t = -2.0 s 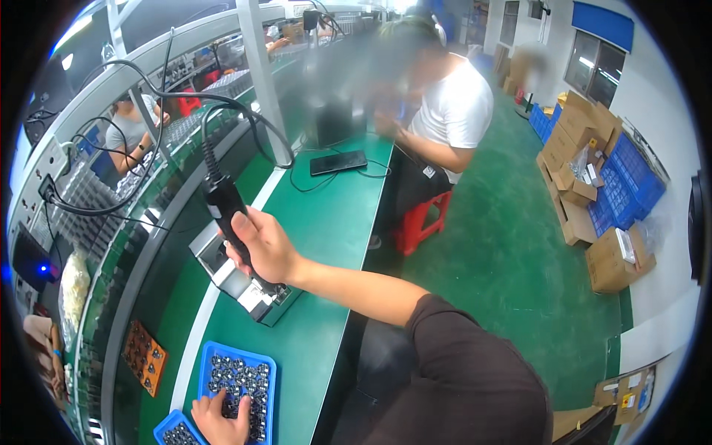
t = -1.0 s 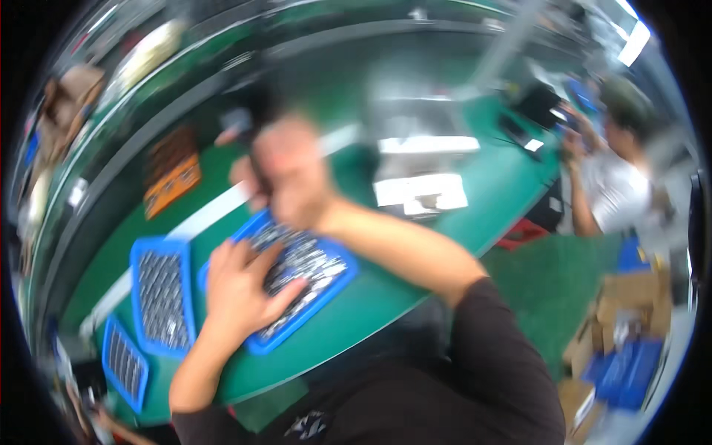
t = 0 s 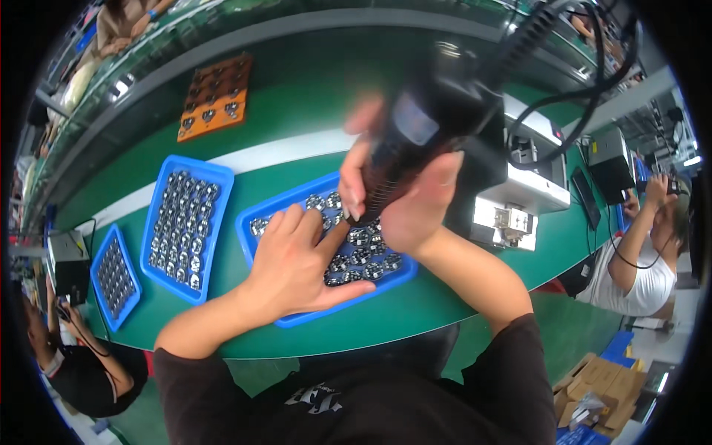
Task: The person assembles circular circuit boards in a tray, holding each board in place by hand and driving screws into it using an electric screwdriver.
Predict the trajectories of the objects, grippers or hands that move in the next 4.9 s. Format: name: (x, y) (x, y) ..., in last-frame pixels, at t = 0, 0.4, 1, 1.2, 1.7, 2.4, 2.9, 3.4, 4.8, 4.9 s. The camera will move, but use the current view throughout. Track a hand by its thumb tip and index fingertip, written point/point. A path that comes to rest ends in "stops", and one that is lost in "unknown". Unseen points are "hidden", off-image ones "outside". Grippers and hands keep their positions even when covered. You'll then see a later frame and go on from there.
black electric screwdriver: (417, 131) (411, 132) (402, 137) (409, 140) (625, 215) (595, 228) (431, 122) (410, 108) (387, 132) (386, 131)
left hand: (368, 286)/(342, 226) (368, 286)/(339, 227) (369, 285)/(340, 226) (369, 286)/(342, 228) (357, 263)/(344, 222) unknown
right hand: (471, 161)/(349, 124) (459, 153)/(353, 119) (448, 167)/(346, 137) (447, 187)/(345, 149) (653, 258)/(582, 151) (645, 239)/(573, 167) (524, 142)/(342, 103) (430, 134)/(339, 97) (451, 140)/(333, 139) (453, 138)/(332, 140)

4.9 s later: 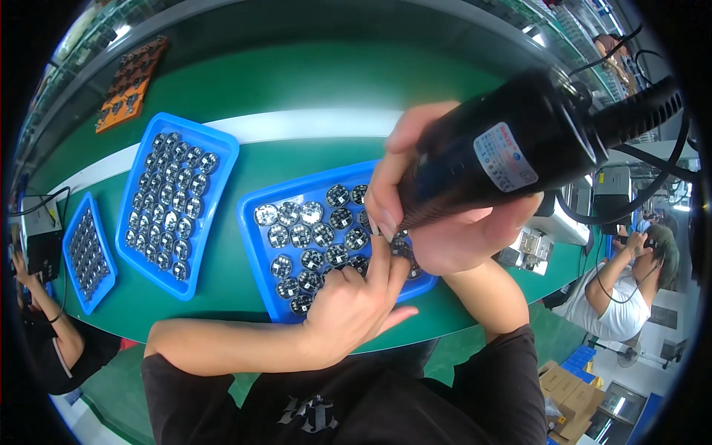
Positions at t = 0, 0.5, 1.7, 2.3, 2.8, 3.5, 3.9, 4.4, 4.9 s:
black electric screwdriver: (484, 156) (480, 237) (630, 299) (560, 140) (488, 129) (482, 121) (468, 114) (629, 240) (622, 249)
left hand: (403, 305)/(379, 266) (403, 309)/(383, 263) (408, 296)/(382, 250) (409, 267)/(391, 206) (403, 270)/(384, 213) (405, 266)/(386, 217) (405, 265)/(383, 216) (385, 242)/(378, 210) (366, 237)/(373, 207)
right hand: (571, 205)/(389, 134) (376, 246)/(375, 189) (650, 332)/(626, 257) (619, 181)/(486, 80) (543, 161)/(440, 87) (532, 176)/(433, 92) (513, 181)/(420, 102) (651, 294)/(593, 164) (652, 265)/(614, 212)

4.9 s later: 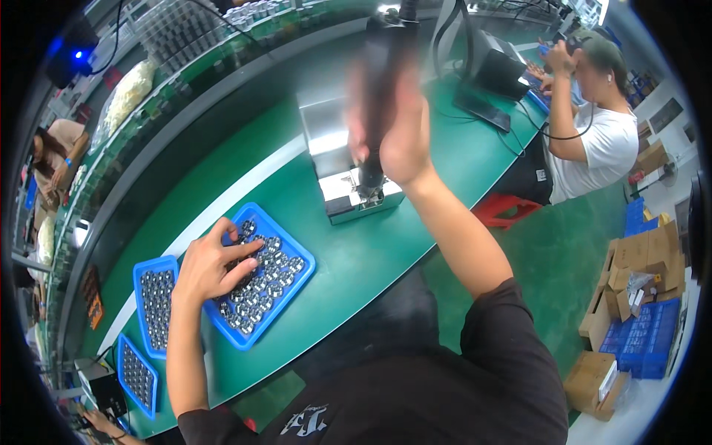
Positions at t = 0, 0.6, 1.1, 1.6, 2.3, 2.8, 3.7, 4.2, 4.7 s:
black electric screwdriver: (379, 106) (236, 153) (218, 163) (219, 176) (232, 197) (455, 96) (207, 129) (195, 163) (202, 171)
left hand: (255, 264)/(255, 245) (276, 271)/(254, 247) (277, 275)/(253, 257) (278, 278)/(256, 260) (285, 278)/(258, 262) (277, 275)/(255, 249) (271, 254)/(254, 237) stops
right hand: (419, 72)/(352, 96) (280, 134)/(207, 176) (240, 144)/(204, 180) (227, 163)/(211, 193) (249, 204)/(222, 199) (522, 89)/(412, 73) (226, 106)/(189, 127) (194, 160)/(191, 159) (201, 165)/(198, 166)

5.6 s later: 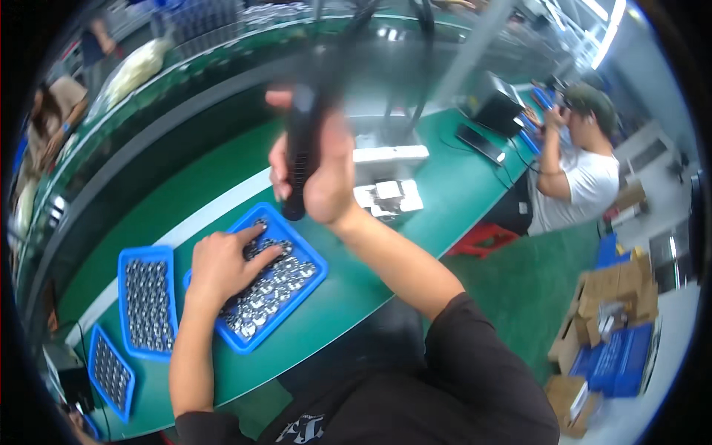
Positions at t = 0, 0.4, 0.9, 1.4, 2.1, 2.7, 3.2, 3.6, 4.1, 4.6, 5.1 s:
black electric screwdriver: (304, 139) (443, 133) (376, 128) (245, 141) (238, 150) (247, 161) (265, 152) (445, 211) (434, 221) (412, 216) (397, 216)
left hand: (277, 252)/(257, 232) (275, 254)/(255, 231) (280, 258)/(258, 231) (278, 254)/(259, 237) (276, 253)/(258, 242) (279, 256)/(258, 246) (272, 254)/(249, 238) (276, 256)/(250, 231) (279, 264)/(253, 234) (273, 242)/(256, 225) (456, 360)/(470, 332)
right hand: (351, 120)/(273, 112) (493, 111)/(423, 112) (447, 116)/(311, 124) (264, 123)/(219, 143) (248, 140)/(223, 164) (257, 171)/(232, 177) (281, 158)/(244, 140) (483, 203)/(416, 187) (445, 227)/(416, 202) (413, 210)/(394, 190) (406, 190)/(390, 186)

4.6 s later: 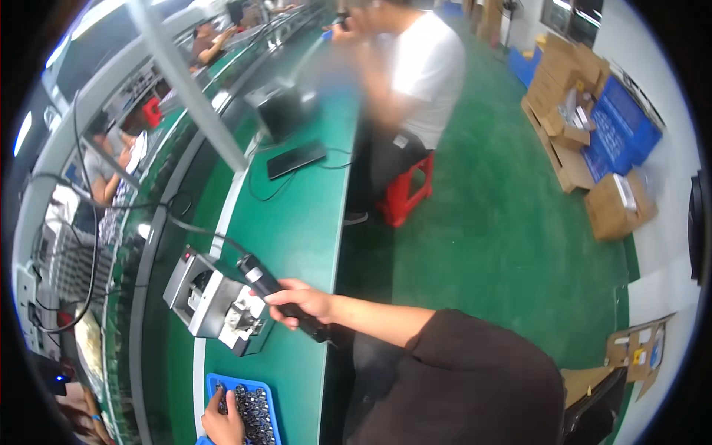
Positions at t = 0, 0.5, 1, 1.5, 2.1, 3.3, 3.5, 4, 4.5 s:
black electric screwdriver: (280, 298) (276, 304) (287, 283) (294, 288) (289, 293) (300, 259) (303, 263) (297, 285) (300, 285)
left hand: (231, 393)/(220, 388) (381, 398)/(361, 377) (619, 375)/(626, 341) (613, 407)/(619, 380) outside (562, 403)/(564, 376) (556, 413)/(562, 382) outside outside
right hand: (271, 299)/(253, 294) (255, 291)/(250, 292) (268, 271)/(253, 276) (279, 271)/(262, 278) (281, 289)/(266, 293) (284, 241)/(264, 246) (286, 243)/(266, 247) (291, 272)/(273, 280) (296, 273)/(276, 282)

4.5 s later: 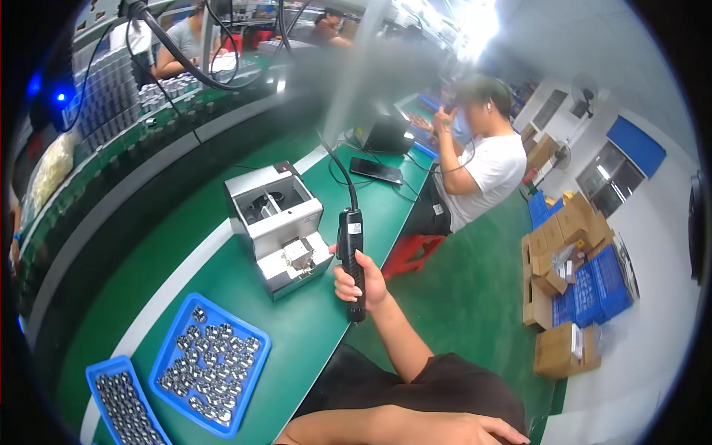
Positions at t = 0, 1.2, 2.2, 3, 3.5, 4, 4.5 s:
black electric screwdriver: (353, 263) (355, 256) (357, 254) (353, 259) (348, 172) (303, 222) (159, 233)
left hand: outside (481, 381)/(502, 353) (475, 370)/(494, 346) (366, 426)/(361, 417) (312, 416)/(297, 418) (261, 374)/(245, 380) (210, 353)/(191, 344)
right hand: (358, 250)/(330, 249) (363, 238)/(335, 232) (365, 234)/(338, 226) (373, 236)/(327, 237) (387, 173)/(312, 157) (370, 197)/(257, 184) (154, 250)/(142, 234)

